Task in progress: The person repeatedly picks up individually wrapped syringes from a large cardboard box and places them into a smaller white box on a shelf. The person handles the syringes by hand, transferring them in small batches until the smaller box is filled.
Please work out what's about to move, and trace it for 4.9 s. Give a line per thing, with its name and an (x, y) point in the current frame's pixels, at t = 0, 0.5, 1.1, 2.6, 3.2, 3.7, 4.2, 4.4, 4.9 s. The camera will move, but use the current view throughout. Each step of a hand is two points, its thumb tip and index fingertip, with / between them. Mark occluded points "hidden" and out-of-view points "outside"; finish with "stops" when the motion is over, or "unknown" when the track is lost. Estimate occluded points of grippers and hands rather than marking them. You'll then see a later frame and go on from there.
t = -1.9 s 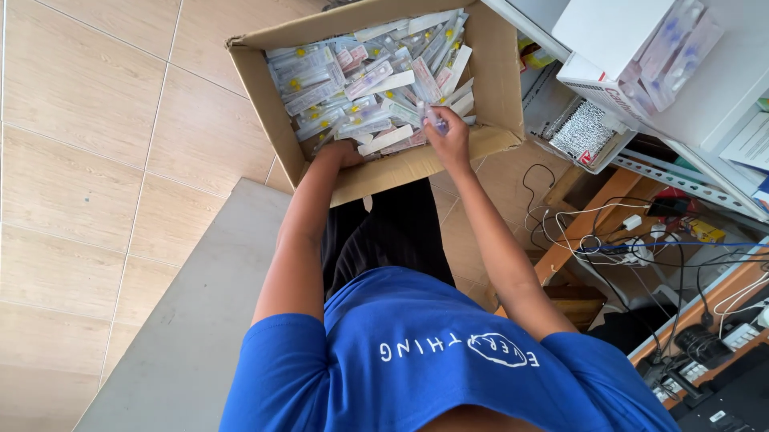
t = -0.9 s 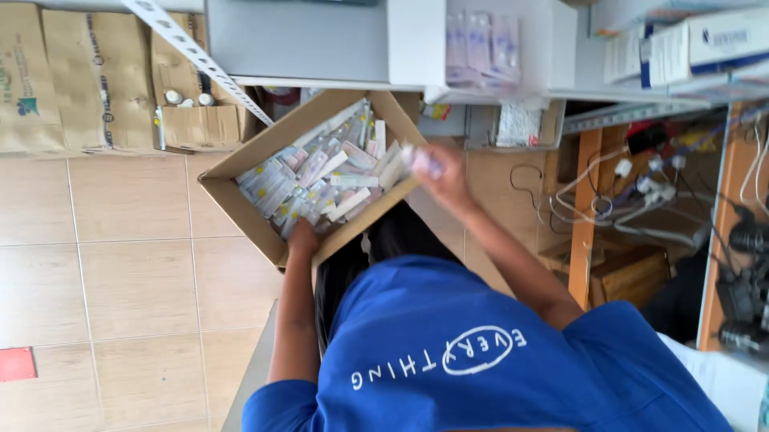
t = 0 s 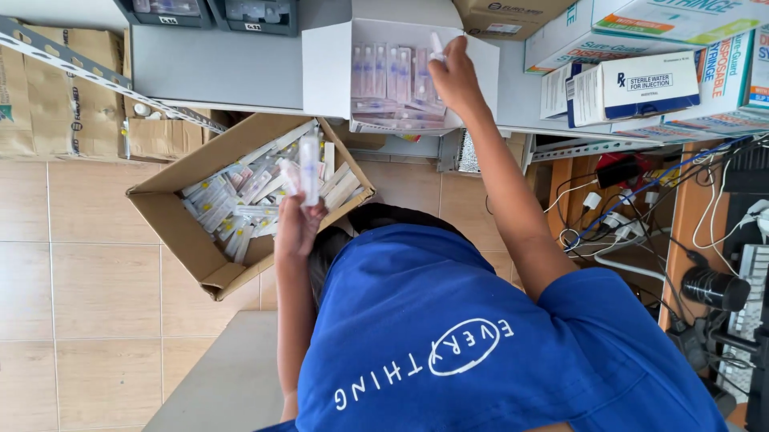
wrapped syringe with blue hub: (437, 50) (424, 65) hidden hidden hidden hidden hidden hidden hidden
pair of wrapped syringes: (306, 170) (330, 148) (399, 103) hidden hidden hidden hidden hidden hidden
wrapped syringe with blue hub: hidden hidden hidden hidden hidden (244, 226) (269, 178) (270, 176) (272, 194)
left hand: (302, 195)/(311, 188) (322, 168)/(329, 165) (402, 125)/(405, 100) (323, 129)/(308, 102) (201, 263)/(202, 257) (212, 194)/(203, 179) (256, 249)/(264, 240) (220, 201)/(220, 191) (232, 195)/(205, 181)
right hand: (433, 60)/(450, 51) (420, 74)/(429, 57) (412, 106)/(416, 96) (392, 113)/(388, 106) (244, 199)/(231, 194) (255, 230)/(250, 220) (281, 187)/(280, 177) (272, 183)/(272, 174) (274, 201)/(276, 193)

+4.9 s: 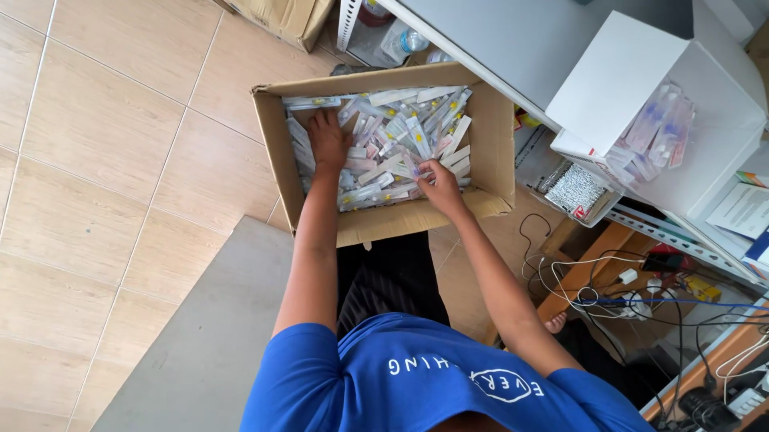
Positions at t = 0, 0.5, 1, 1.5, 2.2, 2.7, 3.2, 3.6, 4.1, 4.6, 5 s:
wrapped syringe with blue hub: (416, 169) (409, 166) (430, 180) (682, 177) hidden hidden hidden hidden hidden hidden hidden
pair of wrapped syringes: hidden hidden hidden (403, 174) (651, 203) (587, 207) (671, 213) (673, 199) hidden hidden hidden
left hand: (351, 138)/(332, 109) (359, 140)/(341, 120) (354, 144)/(343, 121) (418, 184)/(411, 181) (640, 221)/(630, 214) (610, 220)/(607, 202) (655, 205)/(658, 186) (671, 210)/(668, 163) (370, 219)/(369, 206) (354, 175)/(352, 163) (365, 171)/(359, 158)
right hand: (416, 179)/(420, 169) (409, 178)/(414, 169) (426, 192)/(430, 180) (688, 190)/(704, 179) (661, 246)/(679, 232) (655, 202)/(673, 185) (714, 234)/(726, 213) (683, 217)/(697, 207) (587, 216)/(582, 202) (394, 169)/(379, 163) (413, 184)/(417, 183)

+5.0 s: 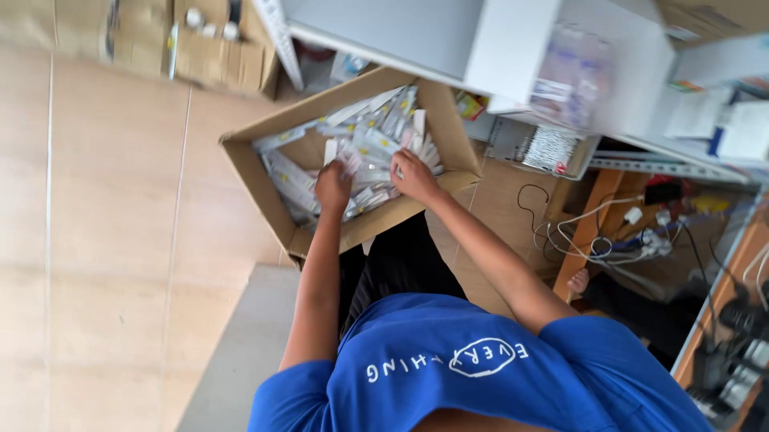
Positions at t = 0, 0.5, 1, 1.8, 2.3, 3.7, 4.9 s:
wrapped syringe with blue hub: (387, 150) (623, 108) (623, 43) hidden hidden hidden hidden
wrapped syringe with blue hub: (347, 162) (367, 148) (451, 167) (614, 37) hidden hidden hidden
wrapped syringe with blue hub: hidden hidden hidden hidden hidden (334, 135) (525, 15)
left hand: (351, 177)/(342, 167) (377, 162)/(365, 156) (462, 172)/(454, 164) (630, 37)/(601, 24) (492, 187)/(486, 181) (346, 190)/(337, 179) (381, 188)/(372, 193)
right hand: (393, 171)/(395, 168) (608, 135)/(618, 138) (615, 55)/(637, 40) (687, 140)/(696, 123) (569, 118)/(560, 109) (335, 143)/(333, 128) (508, 21)/(524, 25)

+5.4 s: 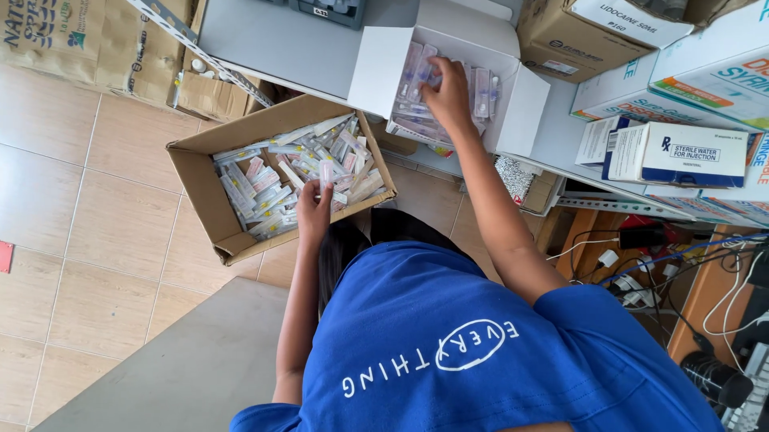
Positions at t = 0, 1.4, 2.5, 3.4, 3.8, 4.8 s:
wrapped syringe with white backing: hidden hidden (292, 177) (366, 160) (426, 127) hidden
left hand: (329, 184)/(324, 186) (277, 204)/(291, 200) (290, 186)/(293, 191) (370, 163)/(369, 160) (389, 164)/(395, 159) (254, 197)/(261, 196)
right hand: (421, 86)/(431, 60) (455, 80)/(468, 64) (322, 179)/(325, 170) (394, 143)/(398, 129) (422, 148)/(432, 125) (289, 180)/(288, 174)

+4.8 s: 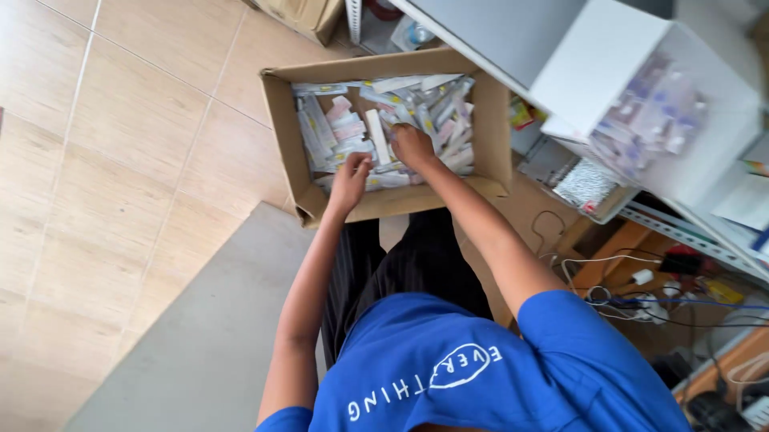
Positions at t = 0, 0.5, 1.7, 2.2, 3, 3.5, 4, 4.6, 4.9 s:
wrapped syringe with blue hub: hidden (394, 114) (703, 89) hidden hidden hidden hidden hidden hidden
wrapped syringe with blue hub: hidden hidden (455, 176) (635, 163) hidden hidden hidden hidden hidden
wrapped syringe with blue hub: hidden hidden hidden hidden hidden (430, 110) (441, 126) (615, 127) (636, 132)
wrapped syringe with blue hub: hidden hidden hidden hidden hidden hidden hidden (426, 135) (565, 156)
left hand: (364, 158)/(369, 156) (358, 106)/(357, 99) (450, 166)/(451, 166) (615, 173)/(611, 163) (386, 179)/(384, 175) (381, 146)/(383, 146) (391, 163)/(392, 155) (419, 130)/(419, 129) (561, 163)/(552, 151)
right hand: (396, 141)/(395, 132) (394, 128)/(400, 113) (683, 102)/(711, 87) (640, 186)/(660, 176) (442, 118)/(442, 114) (435, 109)/(436, 102) (442, 148)/(440, 141) (631, 139)/(633, 124) (624, 179)/(640, 164)

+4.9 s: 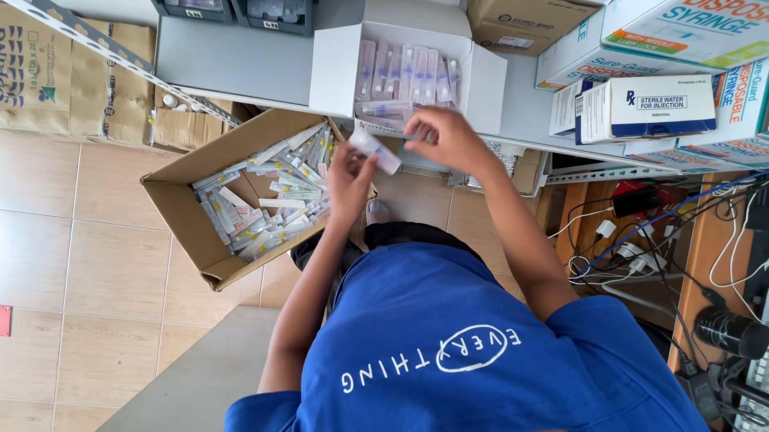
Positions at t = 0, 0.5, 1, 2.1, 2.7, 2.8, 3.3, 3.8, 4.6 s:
wrapped syringe with blue hub: (375, 150) (415, 113) hidden hidden hidden hidden hidden hidden hidden
wrapped syringe with blue hub: hidden hidden hidden (238, 175) (241, 187) (241, 188) (277, 188) (387, 129) hidden
wrapped syringe with blue hub: hidden hidden hidden hidden hidden hidden (269, 182) (374, 152) (419, 75)
left hand: (375, 156)/(364, 151) (395, 179)/(397, 173) (272, 237)/(277, 232) (246, 242)/(240, 239) (220, 232)/(224, 227) (212, 230)/(213, 225) (283, 189)/(293, 191) (381, 154)/(392, 141) (424, 91)/(412, 79)
right hand: (411, 146)/(412, 130) (433, 115)/(437, 101) (306, 177)/(302, 163) (255, 180)/(235, 165) (251, 192)/(246, 178) (250, 193)/(245, 177) (276, 206)/(275, 185) (398, 154)/(400, 130) (462, 100)/(470, 90)

